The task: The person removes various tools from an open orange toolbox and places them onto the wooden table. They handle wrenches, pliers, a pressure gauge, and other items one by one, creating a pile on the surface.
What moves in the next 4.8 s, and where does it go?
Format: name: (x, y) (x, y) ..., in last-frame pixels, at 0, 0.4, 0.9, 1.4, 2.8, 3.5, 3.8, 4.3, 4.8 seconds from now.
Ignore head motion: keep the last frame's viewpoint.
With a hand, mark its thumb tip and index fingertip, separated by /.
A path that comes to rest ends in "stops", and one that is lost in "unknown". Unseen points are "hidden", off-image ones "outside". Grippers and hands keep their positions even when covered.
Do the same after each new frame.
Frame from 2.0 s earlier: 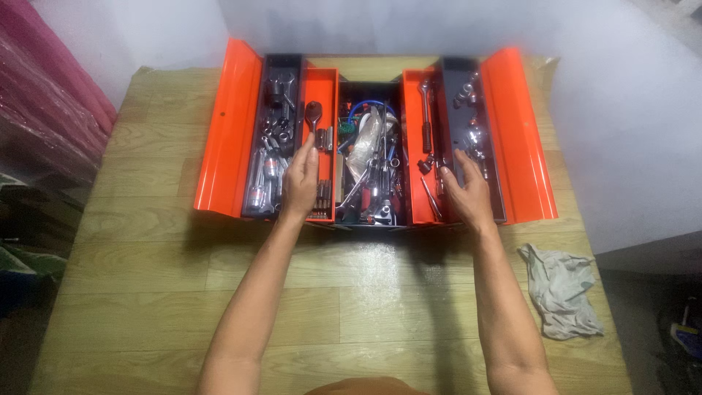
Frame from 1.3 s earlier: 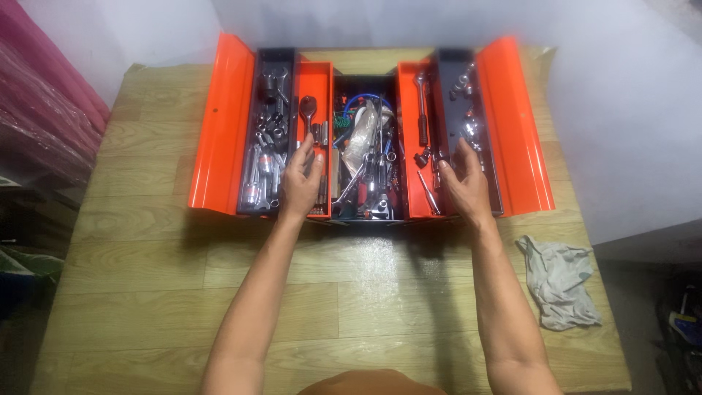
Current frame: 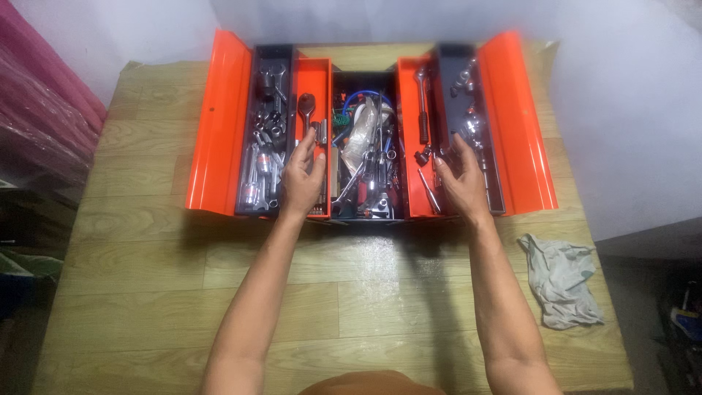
black-handled screwdriver: hidden hidden (379, 143) (364, 225) (369, 264) stops
black-handled screwdriver: hidden hidden hidden hidden (377, 150) (375, 171) (382, 248) (366, 256) (369, 253)
left hand: (321, 156)/(310, 130) (347, 147)/(342, 135) (373, 146)/(366, 146) (309, 199)/(307, 188) (367, 185)/(362, 170) (354, 165)/(339, 147) (339, 244)/(336, 229) (337, 284)/(335, 259) (353, 222)/(354, 209)
right hand: (436, 160)/(457, 135) (386, 159)/(393, 146) (366, 170)/(385, 146) (389, 246)/(391, 231) (374, 192)/(371, 173) (390, 213)/(391, 201) (400, 261)/(404, 245) (397, 265)/(390, 250) (364, 185)/(364, 179)

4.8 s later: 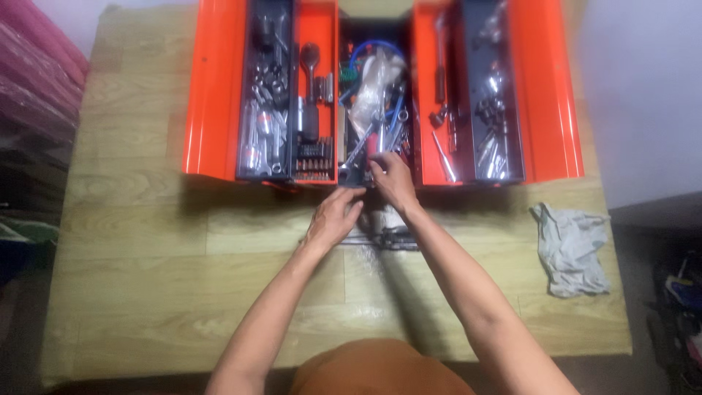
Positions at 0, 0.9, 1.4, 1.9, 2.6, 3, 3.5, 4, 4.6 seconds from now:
silver open-end wrench: (358, 148) (354, 151) (365, 243) (357, 243) (342, 246) stops
L-shaped socket wrench: hidden hidden hidden hidden (379, 126) (376, 124) (386, 119) (362, 245) (364, 275)
left hand: (360, 205)/(362, 190) (365, 179)/(333, 137) (362, 249)/(363, 236) (349, 242)/(355, 234) (364, 187)/(370, 177) (360, 180)/(365, 173) (364, 173)/(363, 160) (352, 250)/(351, 244) (358, 211)/(356, 202)
right hand: (372, 164)/(372, 156) (374, 159)/(367, 145) (377, 233)/(385, 221) (374, 216)/(372, 210) (371, 139)/(387, 125) (370, 138)/(382, 122) (384, 127)/(379, 126) (371, 252)/(360, 241) (368, 188)/(364, 181)

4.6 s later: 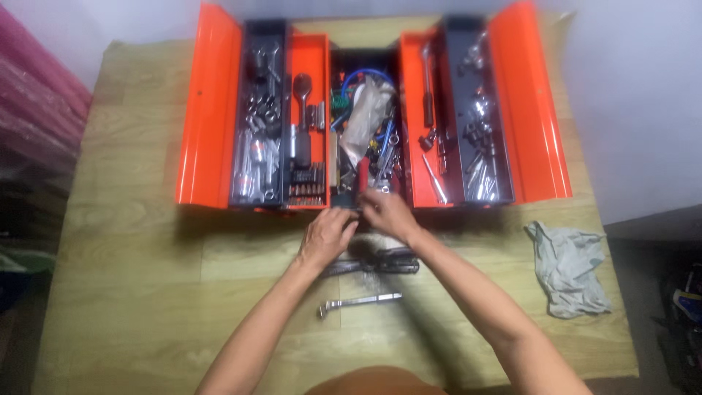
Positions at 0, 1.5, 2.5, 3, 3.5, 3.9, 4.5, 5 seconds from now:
large clear plastic bag of white items: (366, 117) (469, 256) (487, 262) stops
thin white tape roll: hidden (390, 108) (390, 108) (393, 115) (390, 115) (383, 177) (372, 227) (359, 230)
left hand: (355, 228)/(353, 219) (415, 273)/(410, 257) (369, 238)/(367, 230) (372, 137)/(373, 123) (387, 126)/(396, 113) (366, 181)/(372, 165) (365, 233)/(365, 222) (351, 173)/(356, 159)
right hand: (365, 205)/(361, 198) (457, 266)/(465, 237) (375, 236)/(378, 229) (379, 130)/(384, 122) (383, 129)/(376, 130) (385, 182)/(385, 168) (379, 228)/(378, 223) (359, 164)/(362, 146)

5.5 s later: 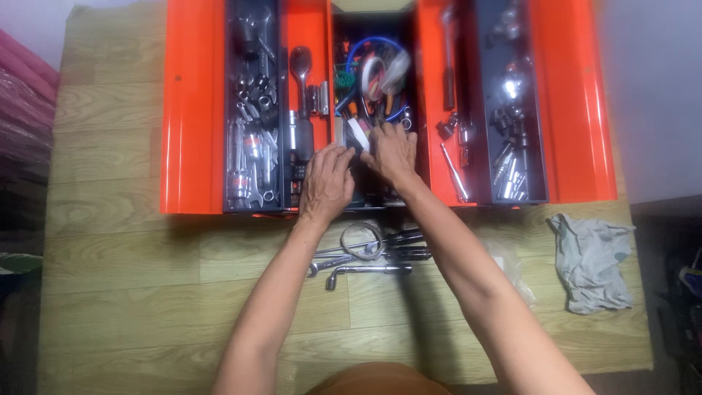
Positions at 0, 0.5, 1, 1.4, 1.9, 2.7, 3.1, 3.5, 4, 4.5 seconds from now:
wide white tape roll: (359, 135) (388, 162) (389, 247) (390, 258) (390, 258) (390, 258) (390, 258) (382, 257) hidden hidden
white tape roll with red core: (373, 77) (373, 77) (373, 77) (373, 77) (370, 81) (388, 226) (385, 237) (378, 234) hidden hidden
left hand: (347, 172)/(350, 148) (366, 195)/(366, 168) (368, 270)/(376, 252) (365, 188)/(372, 179) (356, 145)/(362, 130) (381, 261)/(375, 246) (369, 259)/(376, 250) (362, 249)/(370, 242) (331, 239)/(331, 226) (355, 199)/(356, 183)
right hand: (364, 156)/(372, 137) (407, 170)/(406, 158) (405, 234)/(403, 221) (385, 170)/(385, 164) (354, 102)/(354, 96) (400, 222)/(396, 206) (398, 232)/(394, 221) (386, 240)/(395, 217) (349, 181)/(357, 176) (361, 164)/(369, 150)

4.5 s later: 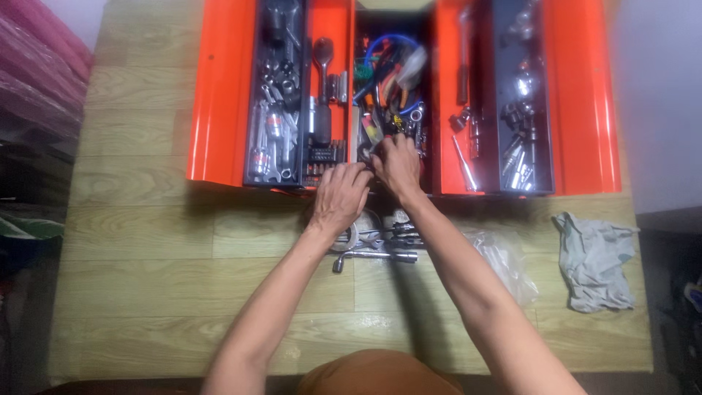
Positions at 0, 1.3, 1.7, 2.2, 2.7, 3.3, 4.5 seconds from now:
red-handled snips: hidden (402, 133) (446, 174) (452, 236) (468, 257) (477, 275) (477, 275)
small plastic packet with white label: hidden hidden hidden hidden hidden (401, 181) (482, 245)
left hand: (367, 187)/(369, 172) (375, 175)/(370, 160) (407, 156)/(386, 126) (448, 264)/(425, 243) (462, 286)/(454, 257) (387, 180)/(393, 170) (476, 223)/(470, 216)
right hand: (374, 158)/(382, 145) (404, 132)/(397, 137) (460, 199)/(427, 180) (461, 264)/(460, 247) (481, 272)/(485, 259) (406, 189)/(403, 179) (494, 247)/(493, 236)

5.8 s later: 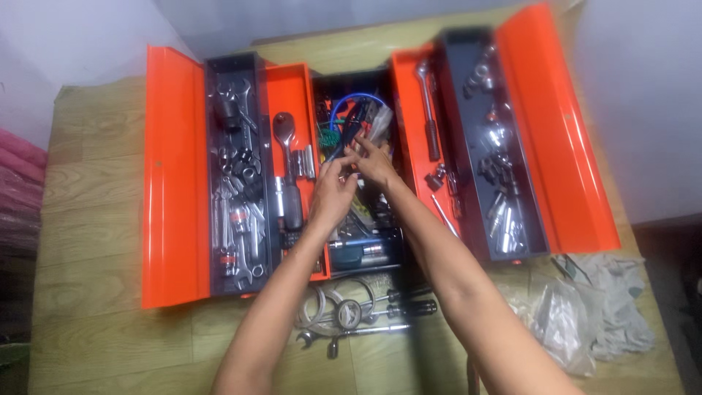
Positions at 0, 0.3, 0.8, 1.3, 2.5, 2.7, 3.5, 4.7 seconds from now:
small clear bag with pinkish contents: (378, 124) (370, 140) (432, 202) (535, 317) (541, 340) (541, 340) hidden hidden
yellow and pink packaged tool: (356, 187) (356, 187) (356, 187) (356, 187) (356, 187) (356, 187) (386, 211) (515, 297)
left hand: (356, 176)/(354, 159) (354, 179)/(349, 152) (403, 223)/(406, 196) (519, 322)/(511, 289) (357, 224)/(363, 195) (352, 229)/(356, 191) (365, 241)/(373, 209) (336, 227)/(338, 198)
right hand: (348, 155)/(359, 138) (361, 154)/(362, 160) (438, 213)/(425, 188) (522, 308)/(533, 296) (358, 197)/(360, 190) (357, 194)/(363, 188) (381, 227)/(386, 195) (369, 213)/(376, 214)

